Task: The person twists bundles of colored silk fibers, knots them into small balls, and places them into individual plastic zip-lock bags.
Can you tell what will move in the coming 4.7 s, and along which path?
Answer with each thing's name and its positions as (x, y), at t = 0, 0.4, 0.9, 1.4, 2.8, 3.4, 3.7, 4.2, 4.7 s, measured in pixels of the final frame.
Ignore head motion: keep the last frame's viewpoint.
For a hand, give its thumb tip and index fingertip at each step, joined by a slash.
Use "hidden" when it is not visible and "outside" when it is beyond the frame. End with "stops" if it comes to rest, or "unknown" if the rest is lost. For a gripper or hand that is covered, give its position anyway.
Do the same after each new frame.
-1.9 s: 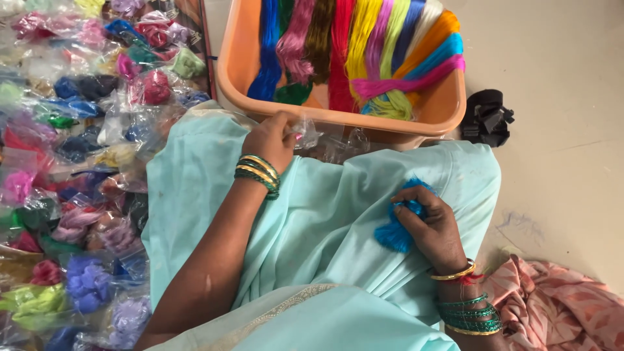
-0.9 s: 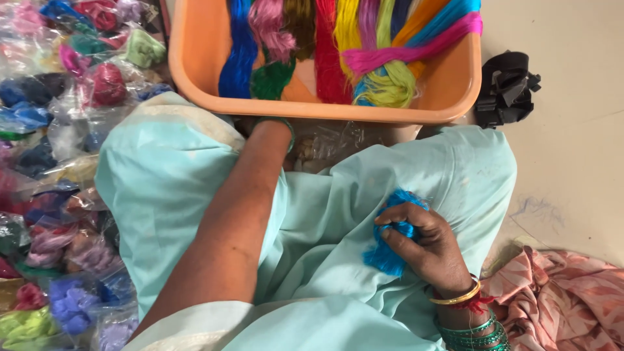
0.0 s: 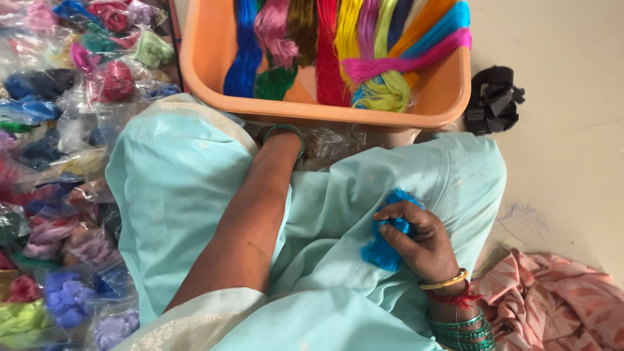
turquoise silk fiber ball: (392, 232) (391, 233) (401, 238) (408, 235) (360, 217) (365, 228) (388, 191) (450, 263) (409, 277)
clear plastic zip-lock bag: hidden hidden hidden hidden hidden hidden (360, 162) (420, 174) (375, 218)
small clear plastic bag: hidden hidden (301, 164) (320, 162) (329, 151) (314, 133) (317, 125) (317, 159) (297, 175)
left hand: (315, 131)/(311, 126) (305, 136)/(300, 132) (287, 153)/(277, 151) (338, 218)/(331, 206) (314, 142)/(311, 136) (308, 141)/(294, 132) (308, 139)/(295, 128) (307, 162)/(301, 153) (327, 246)/(328, 233)
right hand: (383, 232)/(380, 222) (385, 231)/(381, 220) (396, 230)/(395, 220) (387, 240)/(374, 205) (359, 244)/(347, 228) (363, 241)/(349, 220) (374, 187)/(371, 158) (459, 236)/(459, 217) (410, 248)/(406, 224)

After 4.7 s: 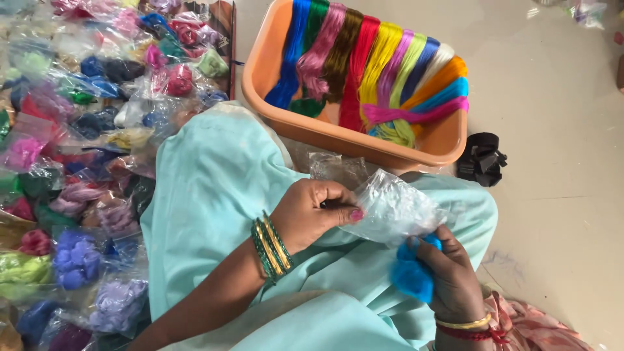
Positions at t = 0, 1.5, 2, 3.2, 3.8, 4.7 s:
turquoise silk fiber ball: (414, 270) (419, 227) (392, 225) (411, 235) (381, 213) (361, 274)
clear plastic zip-lock bag: (395, 208) (365, 194) (370, 188) (381, 187) (383, 203) (363, 268)
left hand: (359, 217)/(359, 211) (367, 235)/(380, 214) (374, 238)/(393, 208) (386, 260)/(407, 230) (378, 255)/(407, 218) (347, 262)/(335, 248)
right hand: (418, 244)/(416, 225) (418, 243)/(446, 219) (392, 251)/(396, 222) (395, 251)/(402, 240) (393, 268)/(393, 243) (411, 293)/(405, 279)

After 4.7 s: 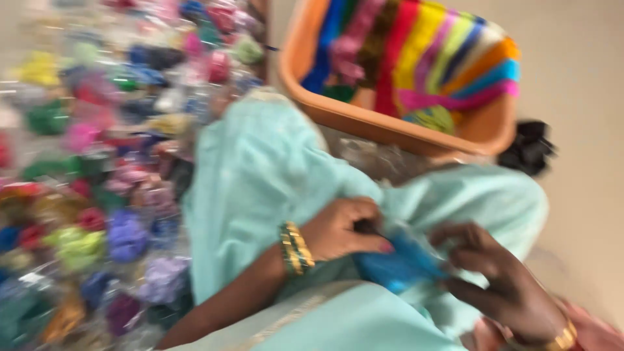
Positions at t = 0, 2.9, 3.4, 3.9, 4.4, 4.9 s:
magenta silk fiber bundle: (458, 100) (458, 100) (454, 91) (505, 47) (480, 128) (466, 208)
left hand: (386, 251)/(372, 235) (175, 181)/(168, 191) (325, 130)/(313, 139) (339, 133)/(332, 134) (452, 194)/(439, 154) (416, 184)/(400, 172)
right hand: (452, 285)/(447, 270) (502, 105)/(515, 91) (497, 102)/(512, 98) (538, 64)/(544, 45) (521, 160)/(529, 111) (552, 269)/(553, 241)

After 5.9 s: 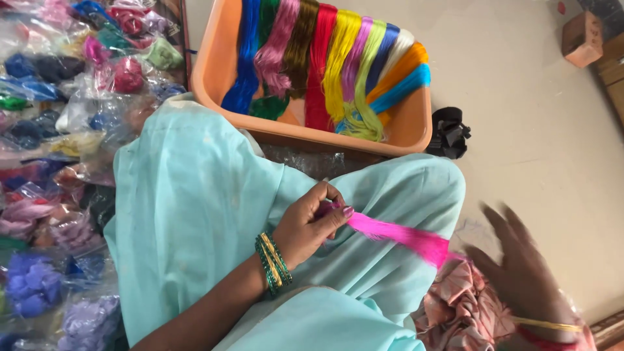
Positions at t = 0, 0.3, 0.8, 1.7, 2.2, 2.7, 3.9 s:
magenta silk fiber bundle: (390, 232) (363, 223) (375, 211) (360, 206) (389, 208) (379, 209) (366, 195)
left hand: (350, 214)/(339, 213) (349, 227)/(337, 220) (315, 205)/(317, 194) (309, 193)/(311, 190) (303, 192)/(303, 190) (307, 201)/(315, 187) (298, 191)/(303, 187)
right hand: (463, 251)/(485, 212) (390, 239)/(378, 204) (452, 227)/(466, 188) (420, 209)/(409, 175) (479, 228)/(460, 210) (344, 219)/(333, 169) (444, 207)/(435, 181)

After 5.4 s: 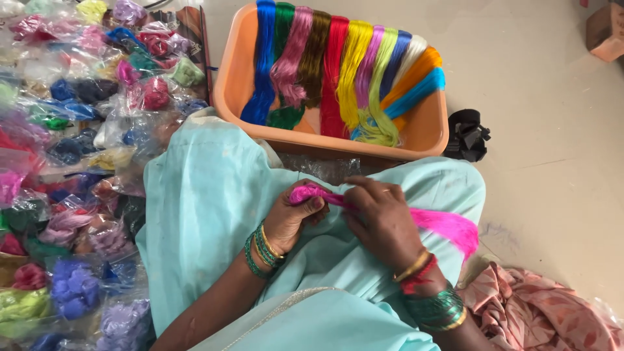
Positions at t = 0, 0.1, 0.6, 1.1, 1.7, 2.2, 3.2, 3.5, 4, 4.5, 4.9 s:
magenta silk fiber bundle: (390, 210) (373, 199) (382, 212) (364, 202) (381, 207) (395, 208) (406, 209) (384, 210) (387, 204) (374, 209) (386, 200)
left hand: (319, 198)/(323, 196) (317, 197)/(320, 196) (314, 193)/(320, 191) (313, 200)/(317, 198) (317, 195)/(324, 186) (306, 193)/(313, 190) (323, 202)/(324, 195) (323, 200)/(325, 193) (312, 200)/(315, 194) (317, 203)/(320, 194) (311, 195)/(314, 190)
right hand: (357, 214)/(355, 198) (382, 206)/(375, 194) (504, 259)/(507, 223) (382, 207)/(366, 192) (404, 212)/(414, 178) (504, 233)/(485, 217) (521, 226)/(513, 200) (456, 207)/(448, 179) (479, 219)/(463, 204) (382, 217)/(386, 179) (481, 211)/(470, 184)

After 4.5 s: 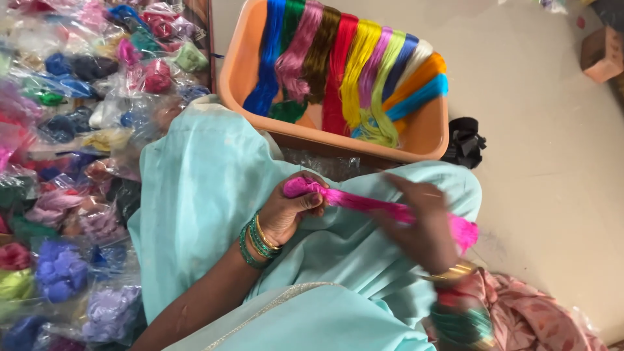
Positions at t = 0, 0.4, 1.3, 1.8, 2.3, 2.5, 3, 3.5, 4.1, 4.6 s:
magenta silk fiber bundle: (375, 207) (387, 198) (379, 200) (388, 209) (409, 210) (395, 211) (382, 192) (388, 203) (392, 200) (385, 208)
right hand: (382, 214)/(390, 177) (478, 215)/(468, 188) (441, 212)/(421, 196) (389, 219)/(400, 173) (506, 230)/(501, 208) (498, 239)/(505, 205) (414, 200)/(401, 175) (496, 228)/(488, 200) (492, 219)/(494, 202) (373, 217)/(377, 176)

